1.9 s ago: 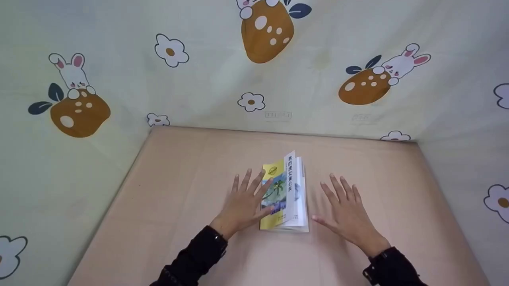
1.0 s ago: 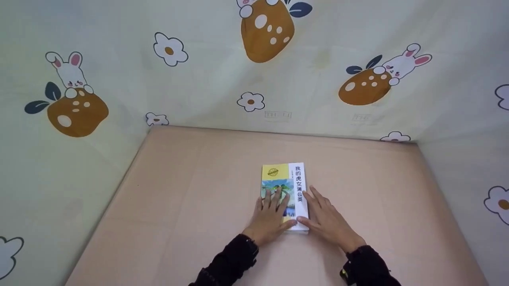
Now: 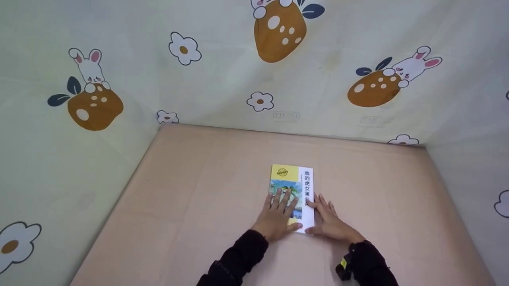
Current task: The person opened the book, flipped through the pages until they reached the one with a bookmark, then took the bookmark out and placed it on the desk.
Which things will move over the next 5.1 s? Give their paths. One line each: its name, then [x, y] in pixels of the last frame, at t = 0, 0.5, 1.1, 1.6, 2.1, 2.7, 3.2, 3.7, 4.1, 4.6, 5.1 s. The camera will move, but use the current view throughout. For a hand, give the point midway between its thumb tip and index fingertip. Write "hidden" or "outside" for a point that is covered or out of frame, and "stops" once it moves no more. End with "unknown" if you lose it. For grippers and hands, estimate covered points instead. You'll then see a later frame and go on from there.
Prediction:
paperback book: [291, 198] [291, 198] [291, 198] [292, 198] [291, 198] [291, 198] [292, 197] [288, 194] [275, 195] stops
right hand: [302, 220] [303, 222] [303, 220] [302, 218] [303, 211] [308, 207] [307, 209] [307, 209] [306, 209] [307, 208] [304, 213]

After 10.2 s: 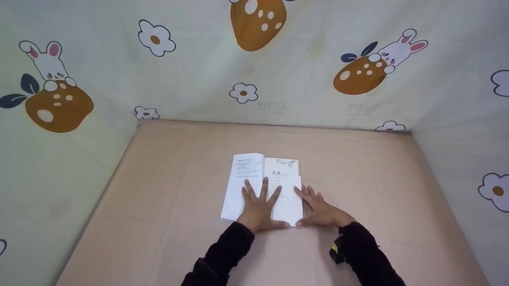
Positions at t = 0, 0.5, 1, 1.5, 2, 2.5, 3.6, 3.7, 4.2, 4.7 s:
left hand: [281, 208] [280, 212] [276, 214] [270, 205] [259, 198] [241, 202] [242, 195] [246, 193] [258, 191] [269, 197]
right hand: [293, 208] [291, 207] [292, 202] [293, 197] [290, 202] [291, 203] unknown

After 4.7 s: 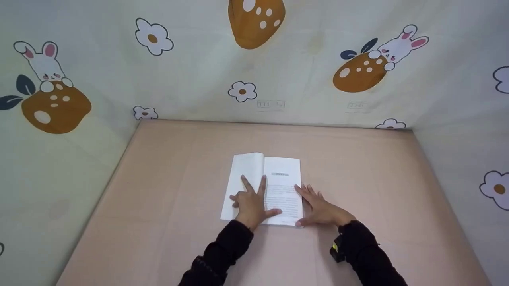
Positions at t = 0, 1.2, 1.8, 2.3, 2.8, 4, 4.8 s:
left hand: [269, 196] [273, 207] [268, 199] [255, 195] [247, 199] [246, 195] [275, 201]

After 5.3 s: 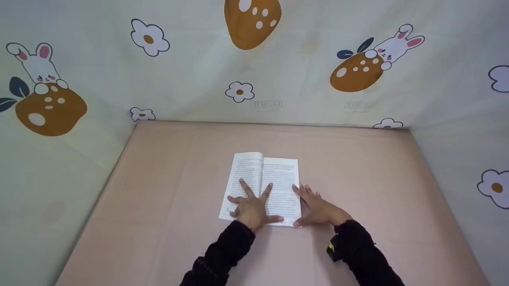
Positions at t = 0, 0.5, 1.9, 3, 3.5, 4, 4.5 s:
left hand: [274, 204] [274, 204] [264, 199] [241, 196] [237, 198] [248, 200] [260, 196]

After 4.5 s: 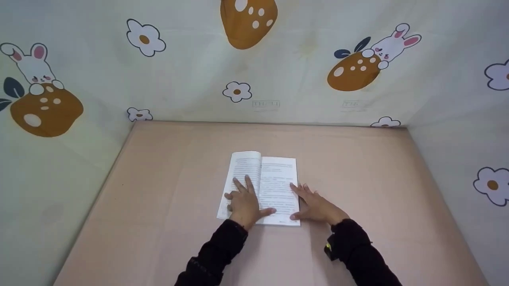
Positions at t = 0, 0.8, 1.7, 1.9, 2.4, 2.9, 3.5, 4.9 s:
left hand: [258, 196] [270, 200] [269, 206] [267, 203] [266, 199] [255, 196] [233, 201] [253, 197]

